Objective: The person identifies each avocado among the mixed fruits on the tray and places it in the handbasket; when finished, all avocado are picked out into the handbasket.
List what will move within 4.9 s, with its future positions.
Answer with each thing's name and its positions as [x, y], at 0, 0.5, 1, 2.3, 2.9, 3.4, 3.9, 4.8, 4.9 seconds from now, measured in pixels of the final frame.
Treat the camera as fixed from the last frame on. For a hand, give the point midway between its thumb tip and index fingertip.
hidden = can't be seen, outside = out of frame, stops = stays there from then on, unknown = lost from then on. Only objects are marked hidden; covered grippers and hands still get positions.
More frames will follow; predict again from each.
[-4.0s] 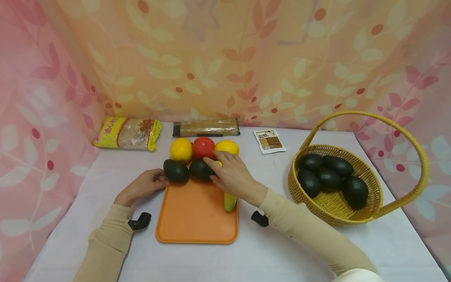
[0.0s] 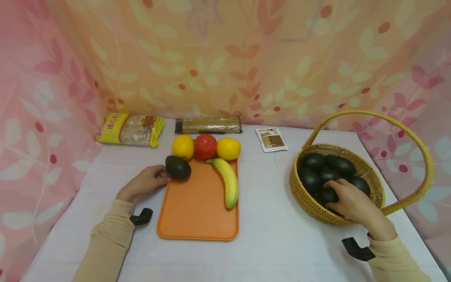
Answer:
dark green avocado: [178, 168] [178, 168] [178, 168] [178, 168] [176, 167] [180, 171] [193, 174] [325, 168] [337, 173]
right hand: [326, 199] [311, 174] [251, 168] [185, 176] [169, 175] [173, 178] [186, 177] [324, 167] [335, 170]

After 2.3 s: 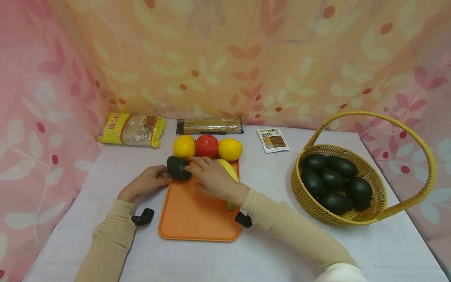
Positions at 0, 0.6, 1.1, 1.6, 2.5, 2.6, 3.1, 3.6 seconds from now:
dark green avocado: [179, 168] [178, 167] [182, 172] [195, 174] [327, 169] [339, 174] [352, 188] hidden
right hand: [186, 177] [170, 176] [174, 179] [188, 178] [326, 168] [337, 171] [347, 189] unknown

